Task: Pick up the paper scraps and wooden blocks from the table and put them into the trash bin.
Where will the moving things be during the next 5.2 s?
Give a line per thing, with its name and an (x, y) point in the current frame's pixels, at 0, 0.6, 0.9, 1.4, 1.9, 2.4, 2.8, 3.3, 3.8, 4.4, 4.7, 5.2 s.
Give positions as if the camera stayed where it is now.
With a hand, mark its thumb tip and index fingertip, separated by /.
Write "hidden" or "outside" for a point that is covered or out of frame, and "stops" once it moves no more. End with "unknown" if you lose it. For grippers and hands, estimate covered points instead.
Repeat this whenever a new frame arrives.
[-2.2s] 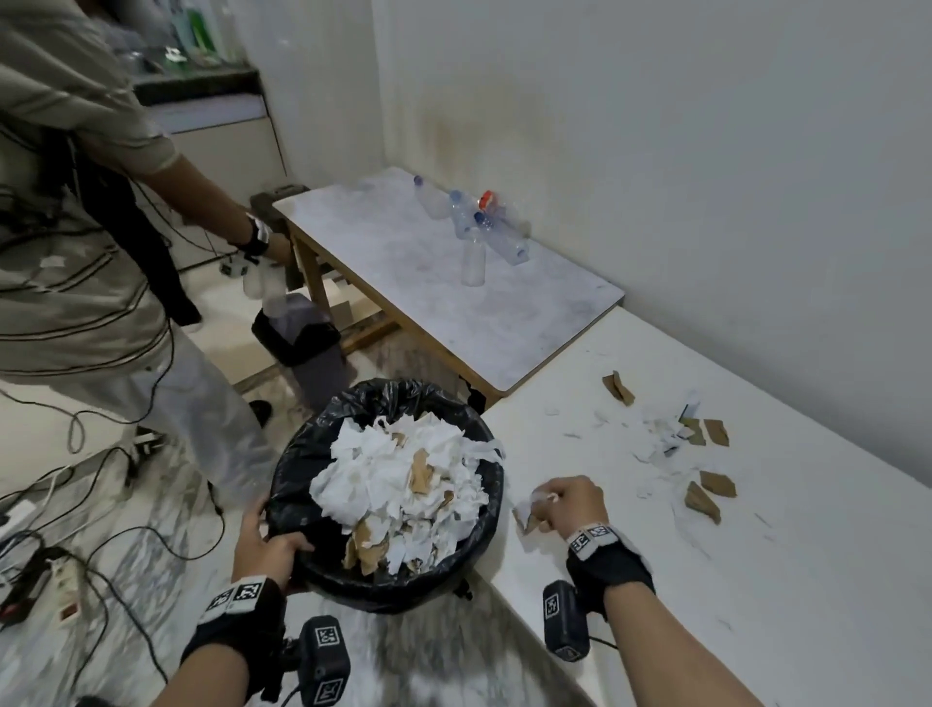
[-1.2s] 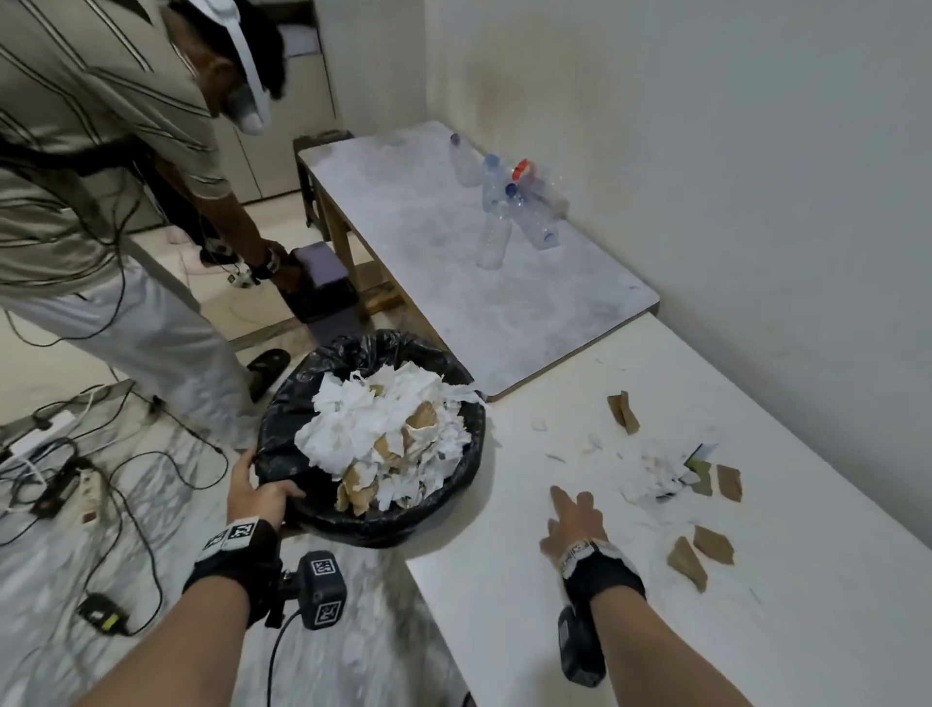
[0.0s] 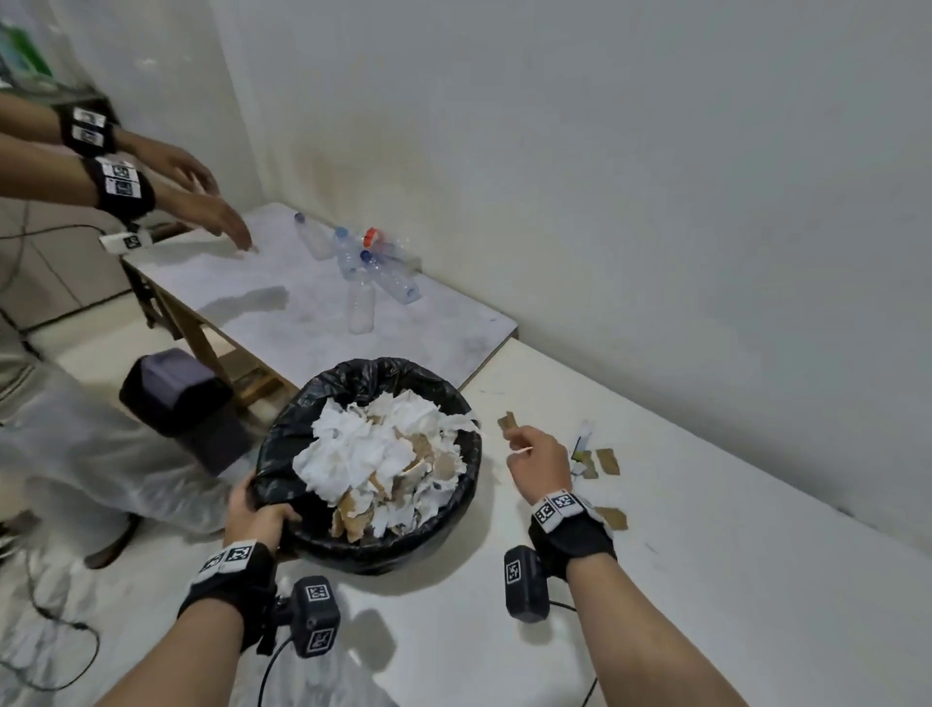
black-lined trash bin: (368, 464) (431, 395) (430, 385) (430, 381) (436, 363) (450, 341) (445, 341) (433, 357) (431, 374) (435, 373) (437, 376) (423, 359)
folded brown cardboard piece: (507, 423) (507, 423) (507, 423) (507, 423) (507, 423) (507, 423) (495, 437) (546, 392) (436, 323) hidden hidden hidden
crumpled white paper scrap: hidden hidden hidden (544, 398) (501, 358) (518, 377) (518, 377) (518, 377) hidden hidden hidden hidden
left hand: (292, 520)/(258, 468) (372, 430)/(350, 385) (371, 414)/(354, 378) (367, 396)/(361, 356) (374, 380)/(368, 341) (390, 360)/(380, 324) (388, 364)/(377, 329) (372, 376)/(362, 339) (367, 389)/(361, 350) (369, 390)/(363, 349) (370, 394)/(365, 353) (358, 379)/(351, 341)
right hand: (515, 460)/(500, 438) (529, 496)/(530, 450) (550, 478)/(546, 473) (535, 404)/(533, 393) (504, 344)/(514, 325) (512, 456)/(522, 404) (499, 465)/(492, 436) (534, 401)/(530, 391) (445, 320)/(451, 305) (544, 435)/(534, 429) (470, 521)/(491, 480) (485, 484)/(509, 447)

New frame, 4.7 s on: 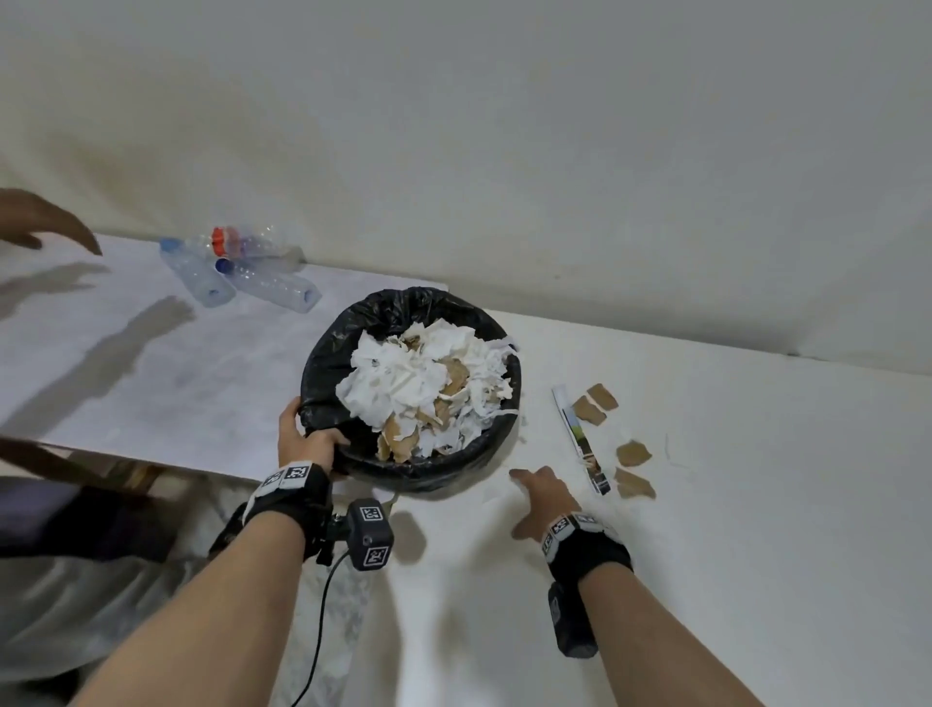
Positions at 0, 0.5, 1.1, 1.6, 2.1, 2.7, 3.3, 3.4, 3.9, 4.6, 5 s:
black-lined trash bin: (411, 388) (381, 372) (377, 378) (446, 380) (471, 350) (474, 329) (494, 359) (514, 366) (529, 375) (520, 375) (517, 369)
brown cardboard piece: (588, 411) (588, 411) (588, 411) (588, 411) (588, 411) (610, 363) (635, 308) (605, 293) (521, 314) stops
brown cardboard piece: (601, 396) (601, 396) (601, 396) (601, 396) (601, 396) (622, 353) (647, 298) (622, 280) hidden hidden hidden
tapered brown cardboard piece: (633, 484) (633, 484) (633, 484) (633, 484) (633, 484) (633, 484) (633, 484) (633, 484) (633, 484) (625, 471) (620, 464)
long printed paper strip: (580, 440) (580, 440) (580, 440) (580, 440) (580, 440) (568, 411) (635, 317) (612, 294) (530, 330) stops
left hand: (340, 446)/(306, 396) (313, 433)/(278, 388) (312, 440)/(276, 396) (378, 434)/(346, 386) (414, 400)/(382, 358) (424, 379)/(392, 340) (432, 395)/(406, 351) (444, 400)/(424, 350) (451, 408)/(438, 353) (455, 413)/(437, 365) (453, 410)/(434, 361)
right hand: (518, 532)/(514, 473) (506, 479)/(513, 428) (478, 503)/(467, 502) (555, 381)/(539, 371) (604, 406)/(622, 376) (574, 427)/(577, 406) (627, 308)/(631, 290) (608, 287)/(607, 270) (632, 290)/(634, 268) (612, 509)/(603, 456) (628, 481)/(612, 469)

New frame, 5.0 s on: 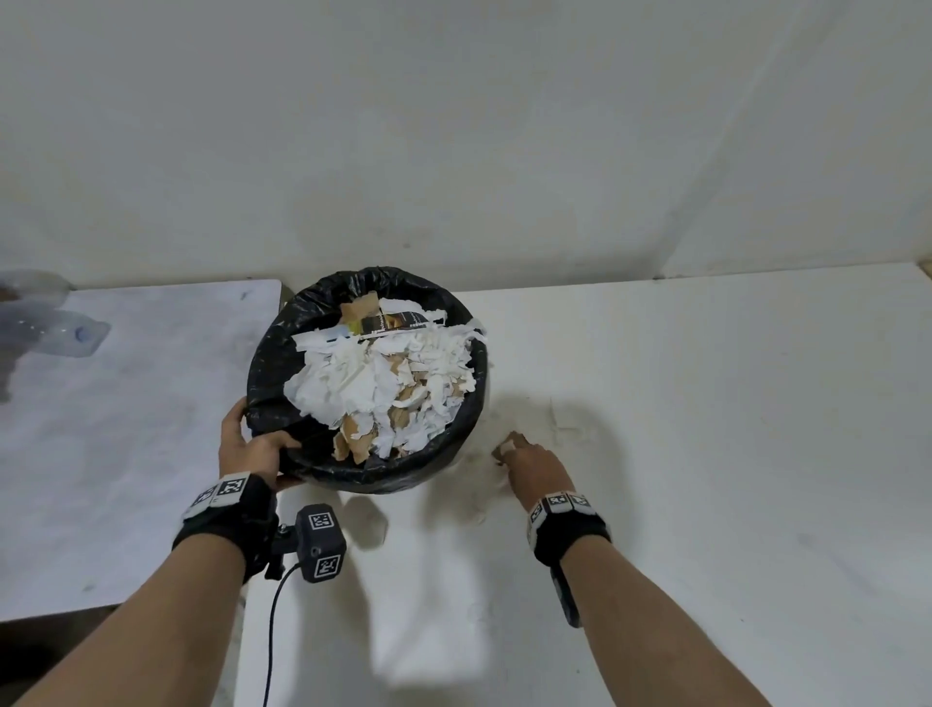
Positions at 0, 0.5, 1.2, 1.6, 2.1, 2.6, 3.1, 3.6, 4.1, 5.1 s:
black-lined trash bin: (367, 378) (340, 387) (254, 396) (243, 406) (271, 422) (375, 429) (368, 425) (370, 429) (431, 437) (463, 481)
tapered brown cardboard piece: (508, 446) (475, 335) hidden hidden hidden hidden (553, 438) stops
left hand: (293, 452)/(258, 396) (258, 460)/(219, 403) (167, 489)/(112, 433) (154, 507)/(99, 452) (182, 517)/(130, 460) (295, 503)/(249, 444) (312, 505)/(245, 456) (306, 518)/(254, 461) (362, 529)/(314, 459) (405, 589)/(350, 525)
right hand: (516, 467)/(500, 456) (477, 351)/(455, 334) (404, 395)/(389, 396) (381, 553)/(370, 521) (416, 482)/(408, 477) (495, 464)/(473, 443) (486, 628)/(476, 580) (500, 538)/(489, 530) (586, 491)/(564, 468) (629, 569)/(607, 573)

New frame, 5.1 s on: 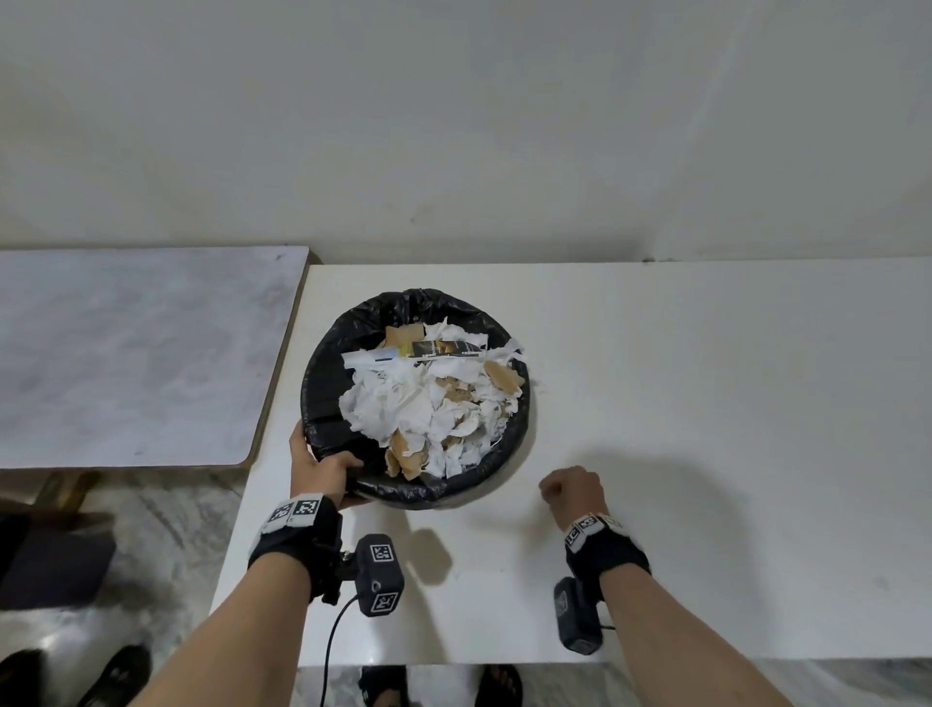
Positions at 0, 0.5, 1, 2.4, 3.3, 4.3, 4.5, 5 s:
black-lined trash bin: (415, 396) (405, 419) (312, 424) (397, 423) (422, 381) (361, 338) (341, 327) (331, 325)
brown cardboard piece: (468, 391) (468, 391) (468, 391) (468, 391) (468, 391) (468, 391) (468, 391) (454, 429)
left hand: (354, 468)/(320, 417) (343, 496)/(308, 438) (244, 509)/(210, 443) (325, 486)/(300, 427) (372, 449)/(338, 401) (317, 401)/(278, 362) (300, 390)/(260, 355) (289, 390)/(248, 355)
right hand: (556, 492)/(538, 495) (492, 425)/(470, 412) (485, 487)/(476, 464) (586, 550)/(598, 534) (600, 464)/(589, 463) (490, 419)/(510, 375) (455, 422)/(465, 362) (455, 422)/(452, 416)

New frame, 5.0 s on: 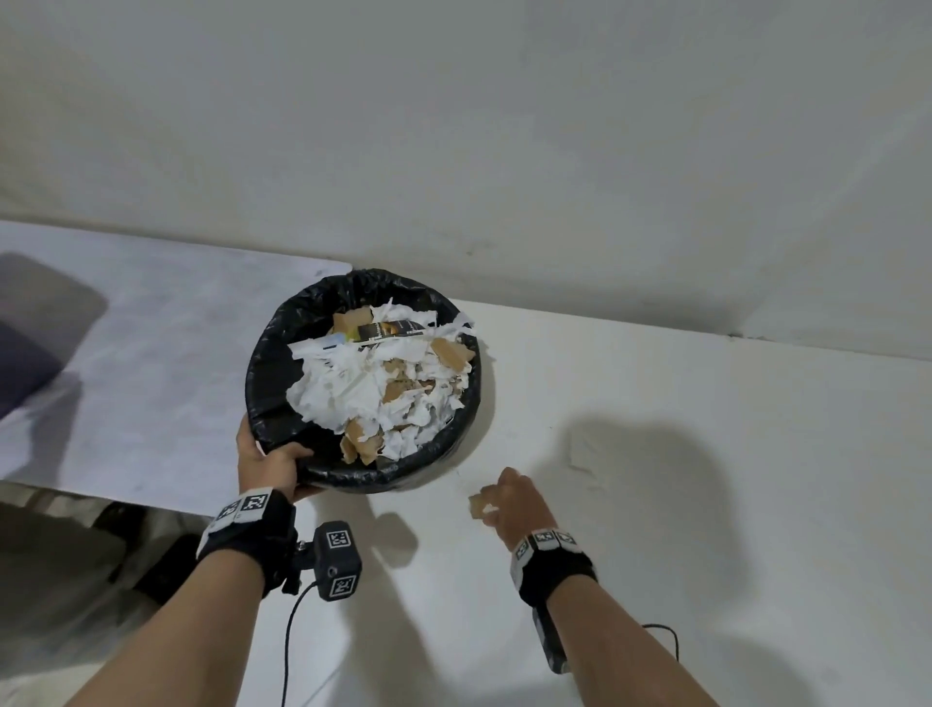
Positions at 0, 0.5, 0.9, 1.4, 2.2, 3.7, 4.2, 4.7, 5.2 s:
black-lined trash bin: (364, 379) (375, 391) (411, 376) (425, 358) (408, 373) (392, 406) (379, 395) (372, 368) (364, 351)
brown cardboard piece: (484, 503) (505, 384) (404, 349) stops
left hand: (306, 456)/(266, 405) (315, 464)/(277, 410) (350, 445)/(313, 389) (371, 423)/(336, 373) (346, 442)/(309, 385) (325, 476)/(295, 410) (315, 470)/(274, 409) (318, 443)/(274, 391) (313, 424)/(264, 380)
right hand: (489, 511)/(486, 499) (501, 412)/(503, 396) (550, 371)/(547, 350) (600, 493)/(565, 455) (536, 362)/(523, 354) (545, 541)/(527, 537) (455, 403)/(435, 385) (546, 423)/(543, 413) (502, 430)/(507, 419)

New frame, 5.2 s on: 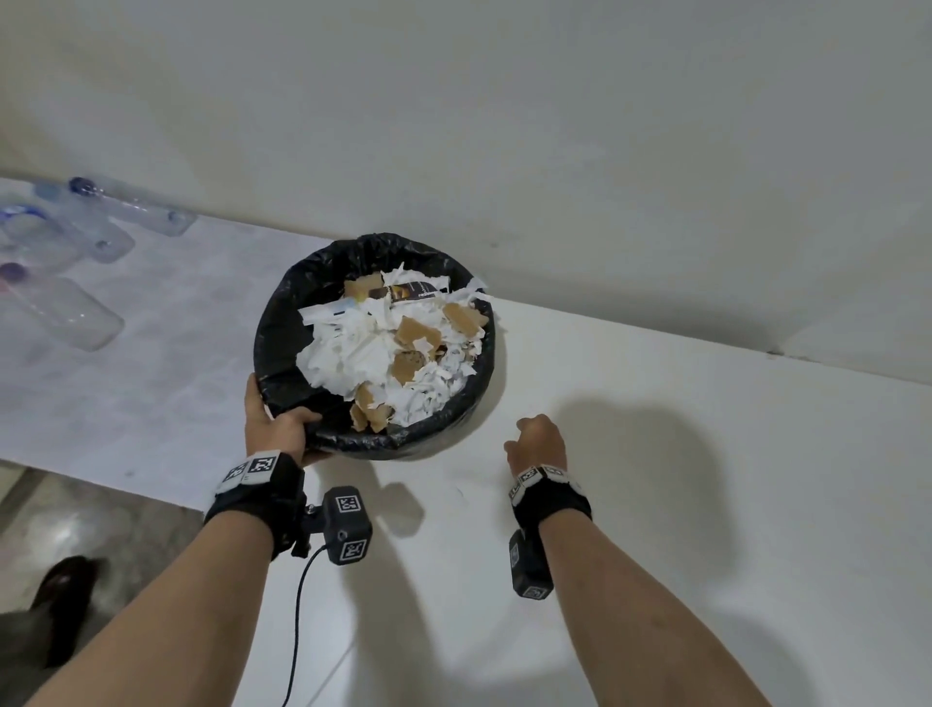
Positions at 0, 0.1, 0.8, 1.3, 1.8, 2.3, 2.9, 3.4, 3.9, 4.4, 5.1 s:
black-lined trash bin: (374, 346) (372, 348) (361, 367) (346, 363) (341, 360) (341, 364) (425, 378) (633, 453) (777, 569) (872, 619) outside
left hand: (314, 422)/(264, 371) (313, 423)/(262, 372) (289, 441)/(240, 382) (273, 443)/(221, 379) (269, 440)/(226, 378) (267, 443)/(224, 380) (336, 442)/(301, 366) (531, 489)/(512, 402) (669, 592)/(666, 500) (761, 653)/(756, 552) outside/(869, 597)
right hand: (517, 441)/(523, 428) (519, 439)/(515, 435) (464, 348)/(458, 338) (503, 352)/(487, 340) (447, 524)/(446, 488) (470, 488)/(453, 491) (533, 361)/(508, 320) outside/(857, 669) outside outside outside

